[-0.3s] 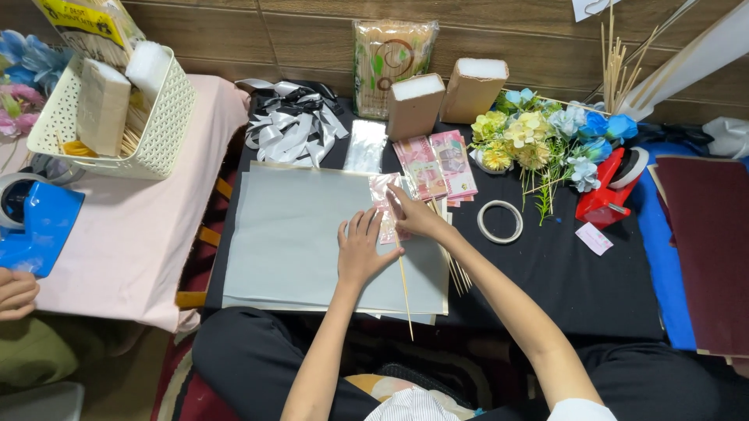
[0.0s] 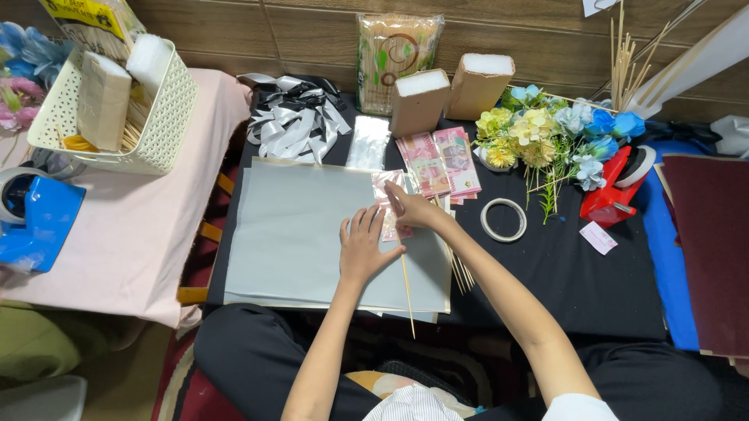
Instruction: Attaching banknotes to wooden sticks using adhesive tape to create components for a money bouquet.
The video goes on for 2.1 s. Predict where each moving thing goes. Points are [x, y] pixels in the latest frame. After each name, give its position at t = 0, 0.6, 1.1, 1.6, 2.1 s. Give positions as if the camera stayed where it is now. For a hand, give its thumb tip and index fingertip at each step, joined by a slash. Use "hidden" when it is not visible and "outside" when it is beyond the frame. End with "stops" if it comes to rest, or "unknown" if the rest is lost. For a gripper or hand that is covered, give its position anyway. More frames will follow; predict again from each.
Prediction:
left hand: [407, 247]/[384, 211] [407, 247]/[385, 211] [409, 247]/[384, 212] [409, 248]/[384, 213] [381, 238]/[387, 213]
right hand: [398, 227]/[385, 184] [393, 231]/[380, 186] [401, 227]/[388, 184] [393, 227]/[389, 186] [418, 320]/[433, 327]

